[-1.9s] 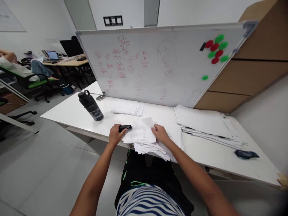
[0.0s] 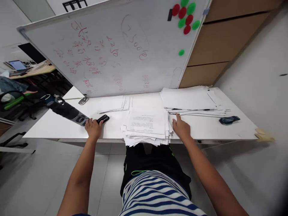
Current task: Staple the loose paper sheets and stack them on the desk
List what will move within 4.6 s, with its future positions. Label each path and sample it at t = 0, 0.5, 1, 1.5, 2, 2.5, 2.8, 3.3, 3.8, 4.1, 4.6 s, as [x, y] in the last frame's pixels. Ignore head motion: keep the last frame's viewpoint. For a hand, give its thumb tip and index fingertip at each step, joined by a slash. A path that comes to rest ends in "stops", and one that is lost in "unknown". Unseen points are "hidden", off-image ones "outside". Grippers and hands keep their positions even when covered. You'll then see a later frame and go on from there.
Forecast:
white sheet with printed text blocks: [112, 104] [112, 104] [112, 104] [112, 105] [113, 104] [117, 98] [109, 84] [107, 104] stops
left hand: [102, 121]/[98, 120] [121, 107]/[119, 104] [122, 106]/[121, 105] [120, 106]/[121, 107] [117, 105]/[118, 106] [116, 95]/[116, 97] [93, 81]/[93, 84] [119, 105]/[118, 105] [122, 107]/[120, 106] [122, 108]/[120, 106] [123, 108]/[123, 107]

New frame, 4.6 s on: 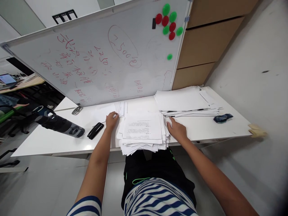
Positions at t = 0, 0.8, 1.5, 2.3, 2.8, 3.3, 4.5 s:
white sheet with printed text blocks: [102, 113] [113, 106] [121, 104] [155, 136] [178, 120] [157, 119] [134, 121]
white paper sheet: hidden [110, 120] [110, 120] [110, 120] [123, 113] [115, 110] [130, 120]
left hand: [118, 115]/[118, 114] [110, 99]/[109, 99] [108, 95]/[105, 93] [134, 143]/[129, 139] [120, 121]/[121, 114] [112, 118]/[116, 122] [120, 127]/[121, 121]
right hand: [168, 122]/[170, 118] [168, 122]/[170, 117] [168, 123]/[170, 118] [167, 129]/[164, 123] [185, 120]/[190, 111] [168, 121]/[172, 111] [148, 127]/[148, 121]

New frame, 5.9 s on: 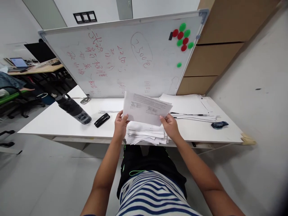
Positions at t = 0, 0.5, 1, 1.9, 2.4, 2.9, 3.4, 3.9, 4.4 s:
black stapler: [102, 120] [102, 120] [102, 120] [111, 119] stops
white sheet with printed text blocks: [146, 109] [147, 116] [151, 120] [131, 116] [130, 113] [130, 113] [126, 117] [126, 120] [126, 119]
white paper sheet: [145, 108] [147, 116] [151, 120] [130, 115] [130, 113] [130, 113] [126, 117] [126, 120] [126, 119]
left hand: [128, 114]/[126, 109] [136, 119]/[135, 117] [114, 115]/[112, 111] [112, 120]/[111, 116] [112, 119]/[111, 116] [111, 120]/[110, 116] [112, 120]/[110, 116] [113, 120]/[112, 118] [111, 107]/[110, 106]
right hand: [160, 115]/[158, 113] [159, 121]/[158, 118] [164, 123]/[162, 120] [140, 116]/[139, 114] [141, 112]/[138, 111] [140, 114]/[138, 111] [136, 115]/[134, 113] [136, 116]/[134, 116] [135, 116]/[134, 116]

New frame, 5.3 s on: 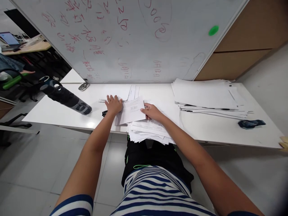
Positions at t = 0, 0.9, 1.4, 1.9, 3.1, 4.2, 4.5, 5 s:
white sheet with printed text blocks: [133, 111] [128, 111] [128, 110] [142, 108] [154, 111] stops
white paper sheet: [133, 111] [128, 113] [127, 112] [141, 109] hidden hidden hidden hidden
left hand: [121, 100]/[116, 96] [104, 105]/[105, 102] [103, 110]/[106, 111] [104, 110]/[107, 112] [102, 110]/[106, 110] [124, 98]/[122, 96] [124, 97]/[122, 95] [121, 96]/[119, 94]
right hand: [141, 110]/[139, 105] [140, 110]/[140, 111] [139, 106]/[139, 109] [158, 109]/[158, 112] [181, 111]/[184, 104] stops

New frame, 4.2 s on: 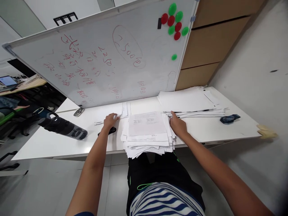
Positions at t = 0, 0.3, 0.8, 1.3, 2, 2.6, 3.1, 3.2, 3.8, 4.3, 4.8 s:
blank white paper sheets: [109, 114] [109, 113] [108, 113] [106, 114] [107, 114] [106, 114] [102, 107] [101, 104] [134, 116] [139, 121] [144, 124]
right hand: [171, 119]/[172, 112] [171, 119]/[172, 112] [171, 119]/[172, 112] [171, 119]/[172, 112] [171, 119]/[172, 112] [171, 119]/[172, 112] [172, 118]/[171, 112] [170, 118]/[170, 112] [155, 123]/[151, 123] [155, 123]/[154, 118] [160, 127]/[158, 120]

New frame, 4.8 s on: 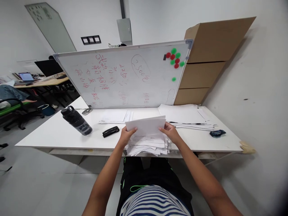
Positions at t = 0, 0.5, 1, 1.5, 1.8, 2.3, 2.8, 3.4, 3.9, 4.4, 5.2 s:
blank white paper sheets: [146, 127] [145, 127] [147, 125] [132, 128] [131, 127] [129, 124] [128, 130] [128, 132] [131, 131] [133, 129] [136, 126]
left hand: [137, 129]/[135, 126] [137, 129]/[133, 125] [114, 131]/[110, 128] [113, 132]/[112, 129] [114, 132]/[111, 129] [114, 132]/[112, 129] [114, 133]/[112, 128] [113, 123]/[114, 126] [122, 122]/[118, 120] [109, 123]/[110, 123] [110, 128]/[112, 131]
right hand: [159, 128]/[158, 124] [158, 130]/[158, 129] [156, 129]/[156, 130] [141, 129]/[140, 128] [139, 128]/[139, 126] [137, 127]/[137, 124] [137, 129]/[137, 127] stops

